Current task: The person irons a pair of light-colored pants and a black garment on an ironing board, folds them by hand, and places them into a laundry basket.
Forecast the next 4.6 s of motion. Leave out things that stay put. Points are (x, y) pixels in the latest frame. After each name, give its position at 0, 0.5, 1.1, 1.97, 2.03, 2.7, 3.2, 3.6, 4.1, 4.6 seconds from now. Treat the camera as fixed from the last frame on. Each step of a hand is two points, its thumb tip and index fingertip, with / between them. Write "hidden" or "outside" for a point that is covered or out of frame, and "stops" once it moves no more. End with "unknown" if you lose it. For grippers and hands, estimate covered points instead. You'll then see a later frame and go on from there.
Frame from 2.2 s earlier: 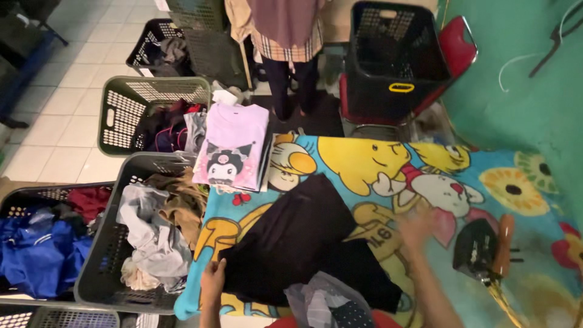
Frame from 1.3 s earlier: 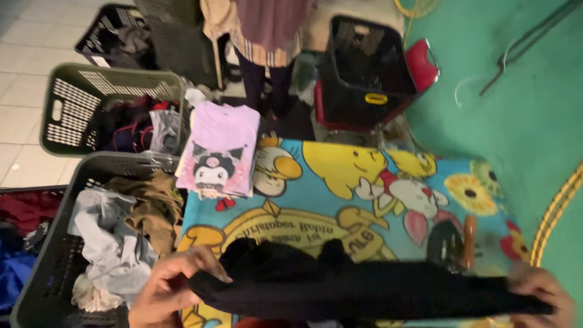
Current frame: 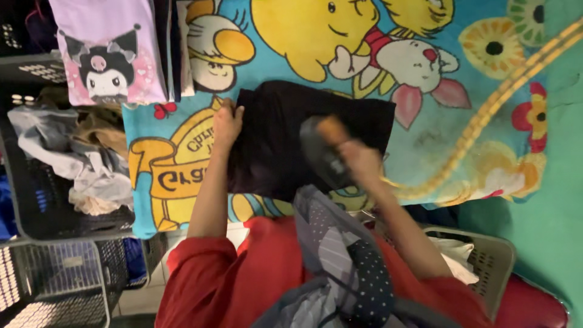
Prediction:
black shorts: (301, 137) (301, 137) (303, 132) (296, 222) (300, 216) (268, 155) (297, 10) (294, 128) (296, 146) (292, 120)
black steam iron with wooden handle: (328, 150) (287, 123) (446, 139) (468, 125) stops
left hand: (243, 105)/(234, 106) (232, 92)/(226, 88) (236, 117)/(224, 114) (87, 201)/(74, 188) (123, 203)/(100, 191) (142, 39)/(79, 7) (210, 21)/(181, 5) (239, 205)/(241, 195) (251, 124)/(246, 106) (250, 135)/(228, 121)
right hand: (344, 147)/(342, 148) (280, 129)/(292, 135) (471, 136)/(470, 142) (391, 212)/(394, 186) (405, 212)/(416, 186) unknown

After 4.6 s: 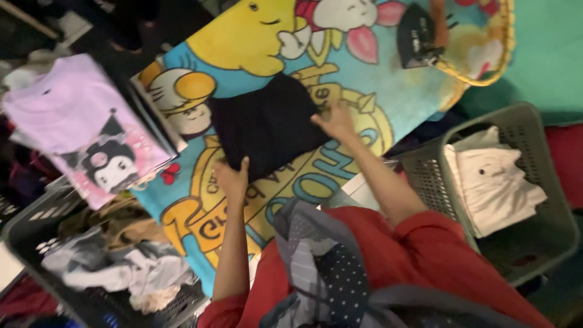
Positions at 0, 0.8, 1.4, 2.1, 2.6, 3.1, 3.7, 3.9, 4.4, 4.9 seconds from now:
black shorts: (271, 126) (380, 190) (495, 205) (486, 197) (433, 158) stops
cream pants with pink hearts: (155, 300) (155, 300) (155, 300) (155, 300) (155, 300) (155, 300) (155, 300) (155, 300) (155, 300) (62, 292)
light grey garment: (114, 266) (114, 266) (114, 266) (114, 266) (114, 266) (114, 266) (114, 266) (114, 266) (15, 220) (17, 221)
left hand: (243, 159)/(219, 159) (359, 180)/(362, 158) (476, 184)/(480, 163) (459, 174)/(443, 172) (444, 153)/(440, 147) (297, 197)/(291, 189) (24, 268)/(20, 276) (33, 293)/(39, 299) (71, 188)/(69, 186) (124, 255)/(130, 255)
right hand: (314, 118)/(328, 106) (448, 204)/(449, 185) (513, 245)/(533, 245) (516, 247)/(517, 254) (533, 229)/(547, 238) (380, 112)/(386, 106) (82, 214)/(78, 204) (79, 200)/(78, 195) (74, 192)/(82, 185) (77, 190)/(87, 183)

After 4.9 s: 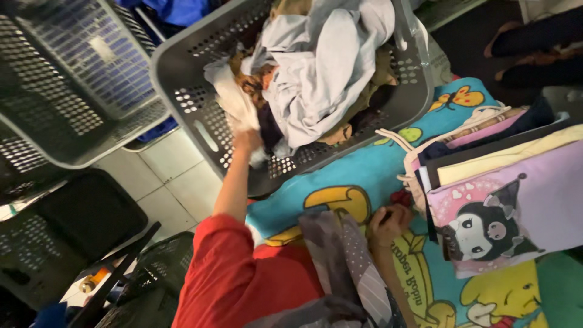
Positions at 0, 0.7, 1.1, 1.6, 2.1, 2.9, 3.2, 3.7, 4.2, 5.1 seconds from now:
cream pants with pink hearts: (232, 98) (401, 269) (462, 306) (471, 311) outside (440, 259) (433, 242) outside (410, 319) outside
left hand: (260, 134)/(256, 133) outside outside outside (427, 298)/(425, 292) (392, 267)/(404, 240) (383, 310)/(388, 306) outside outside outside
right hand: (383, 206)/(387, 209) (401, 269)/(402, 262) outside outside outside outside outside/(390, 327) outside outside outside

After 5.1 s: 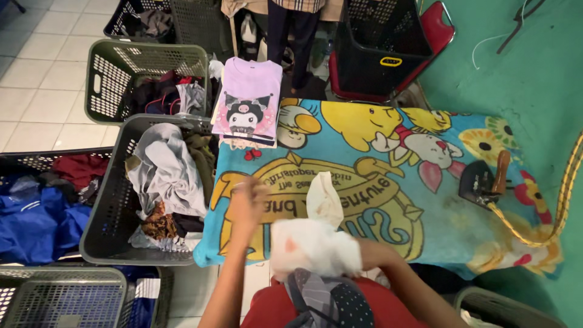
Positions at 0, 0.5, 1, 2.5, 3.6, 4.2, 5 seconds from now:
cream pants with pink hearts: (314, 241) (315, 234) (311, 188) (289, 210) (339, 140) (358, 197) (430, 139)
left hand: (265, 190)/(264, 187) (270, 231)/(270, 229) (311, 196)/(312, 189) (185, 169)/(195, 166) (326, 75)/(308, 70) (314, 163)/(303, 156) (425, 65)/(427, 54)
right hand: (312, 251)/(300, 247) (393, 218)/(382, 213) (305, 220)/(297, 211) (531, 203)/(545, 198) (439, 100)/(440, 94) (517, 180)/(512, 169) (553, 111)/(566, 106)

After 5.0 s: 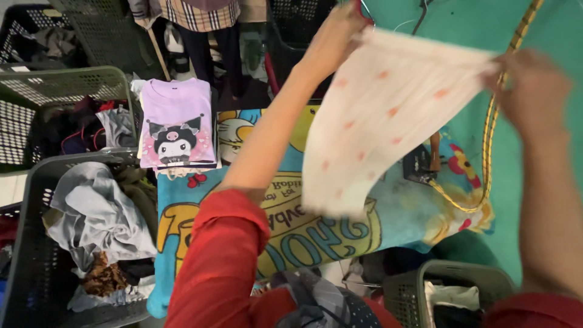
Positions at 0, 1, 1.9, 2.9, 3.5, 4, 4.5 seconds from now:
black steam iron with wooden handle: (422, 163) (422, 163) (409, 138) (332, 132) (395, 163) (424, 152) (420, 164)
cream pants with pink hearts: (378, 114) (308, 184) (290, 207) (290, 207) (290, 207) (292, 202) (303, 199)
left hand: (357, 48)/(357, 35) (237, 203)/(236, 194) (273, 220)/(257, 216) (216, 231)/(212, 231) (224, 227)/(218, 226) (230, 218)/(226, 209) (227, 206)/(228, 199)
right hand: (487, 83)/(498, 77) (296, 241)/(292, 234) (419, 128)/(417, 139) (343, 134)/(344, 146) (404, 172)/(402, 183) (433, 146)/(461, 150) (275, 272)/(270, 272)

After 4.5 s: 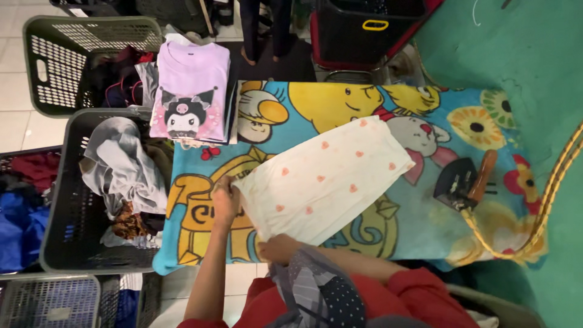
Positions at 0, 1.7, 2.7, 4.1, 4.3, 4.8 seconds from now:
cream pants with pink hearts: (319, 182) (346, 58) (305, 192) (315, 108) (304, 146) (301, 164)
left hand: (231, 186)/(233, 179) (291, 68)/(299, 58) (287, 155)/(281, 147) (276, 139)/(281, 134) (264, 200)/(267, 199) (259, 229)/(262, 221)

